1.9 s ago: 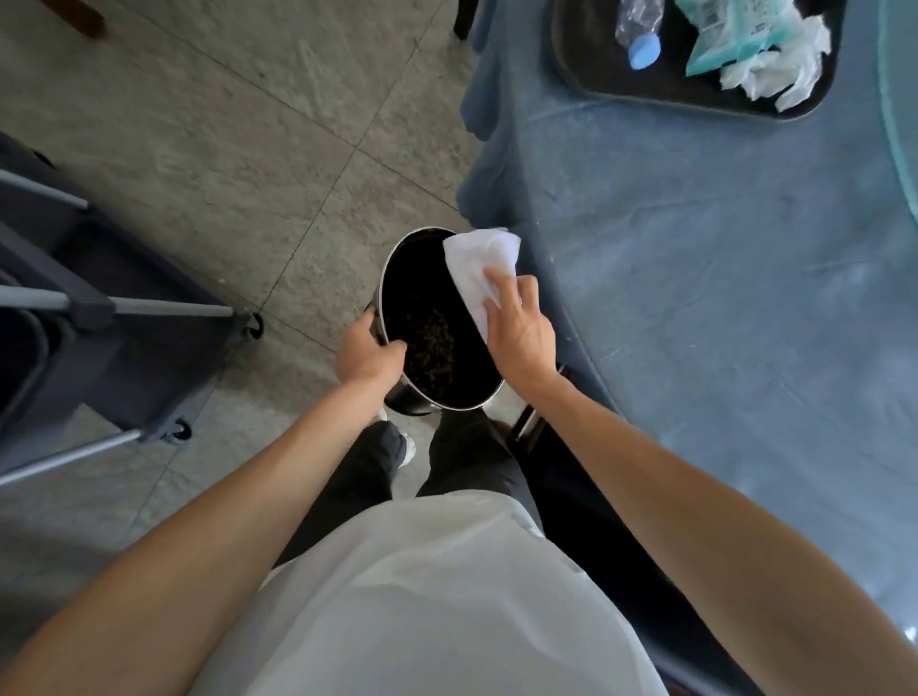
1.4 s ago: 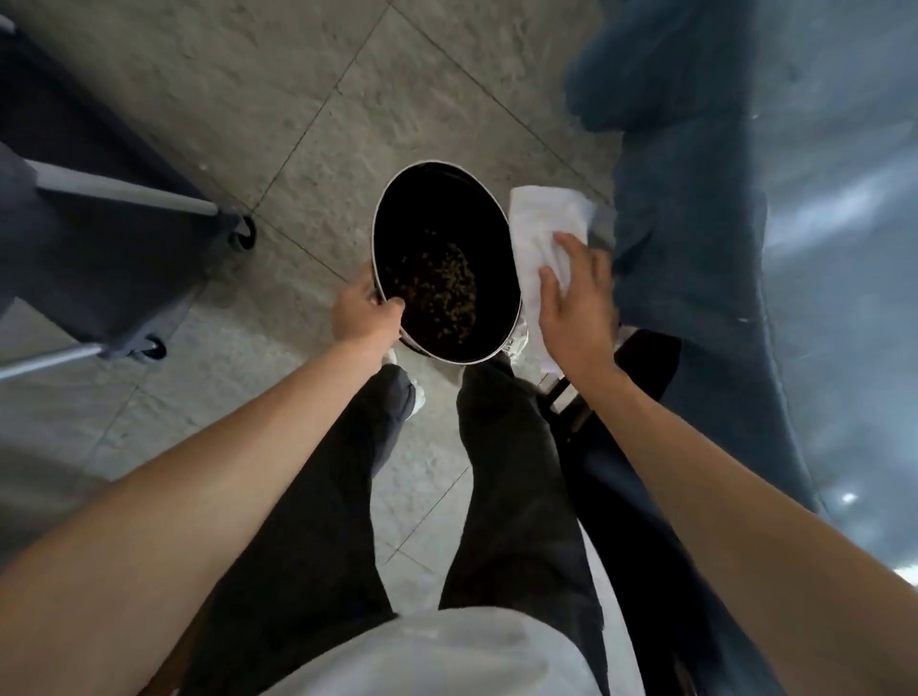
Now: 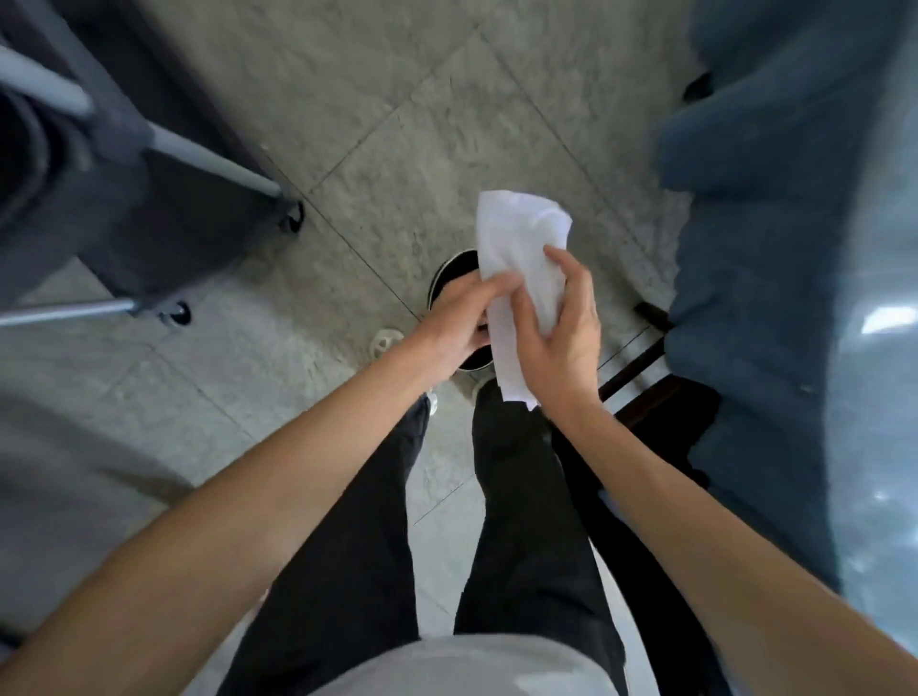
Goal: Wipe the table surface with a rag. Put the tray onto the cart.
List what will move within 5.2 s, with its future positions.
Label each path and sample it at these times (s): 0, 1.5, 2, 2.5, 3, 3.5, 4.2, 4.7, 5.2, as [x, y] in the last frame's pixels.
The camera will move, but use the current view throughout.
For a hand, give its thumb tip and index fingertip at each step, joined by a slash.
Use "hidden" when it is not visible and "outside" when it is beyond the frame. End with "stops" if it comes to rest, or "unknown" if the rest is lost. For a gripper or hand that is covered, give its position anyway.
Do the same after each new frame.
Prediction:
left hand: [518, 282]/[527, 282] outside unknown

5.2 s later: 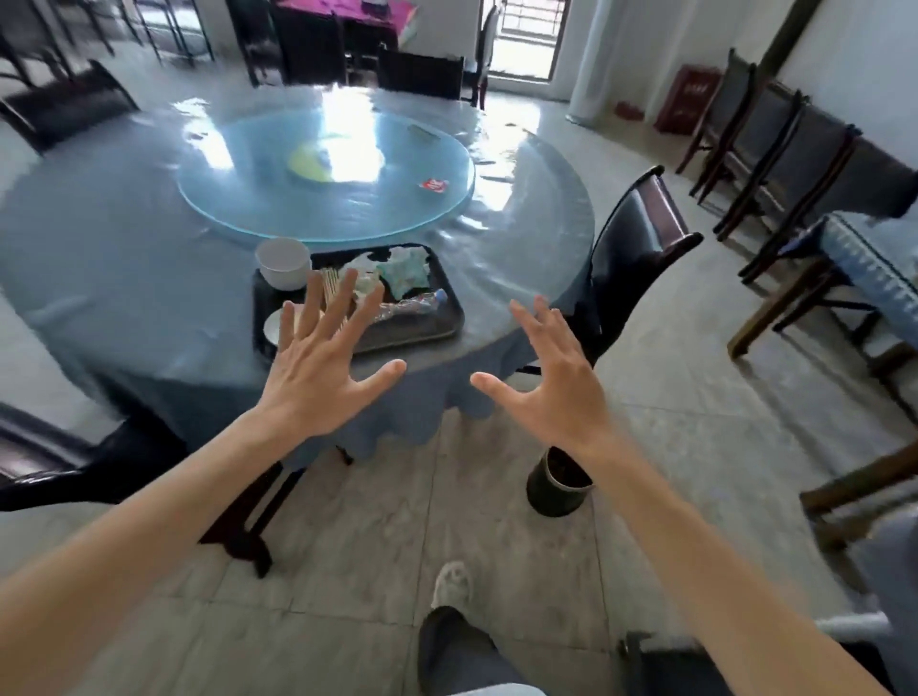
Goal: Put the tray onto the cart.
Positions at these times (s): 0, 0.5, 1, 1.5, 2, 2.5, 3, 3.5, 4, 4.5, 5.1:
dark tray with dishes and litter: [359, 301] [359, 301] [359, 301] [357, 305] [361, 306] [384, 298] [455, 313] [613, 393] outside outside outside
left hand: [398, 363]/[376, 281] [304, 309]/[278, 283] [262, 303]/[247, 303] [264, 315]/[259, 306] [261, 315]/[257, 306] [286, 288]/[287, 278] [358, 269]/[367, 257] [517, 287]/[537, 279] [820, 375]/[851, 383] outside outside
right hand: [477, 375]/[517, 302] [457, 288]/[467, 261] [442, 271]/[452, 265] [444, 281]/[448, 278] [449, 278]/[451, 274] [483, 283]/[488, 277] [579, 340]/[594, 332] [821, 533]/[849, 530] outside outside outside

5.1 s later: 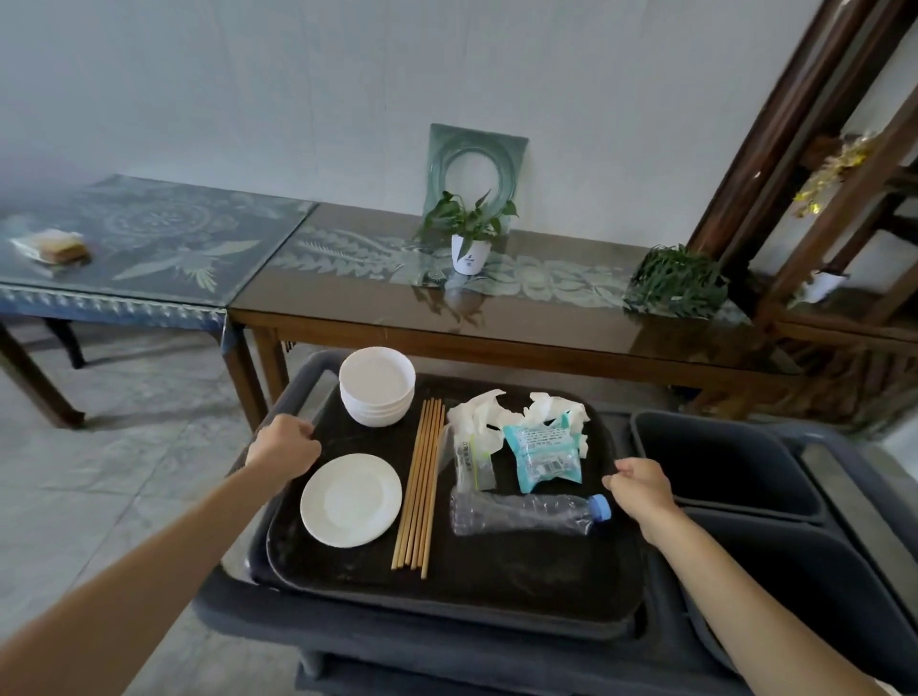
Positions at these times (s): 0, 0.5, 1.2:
left hand: [307, 449]/[318, 446] [310, 453]/[315, 452] [285, 394]/[317, 443]
right hand: [606, 479]/[619, 463] [580, 486]/[590, 475] [615, 454]/[589, 484]

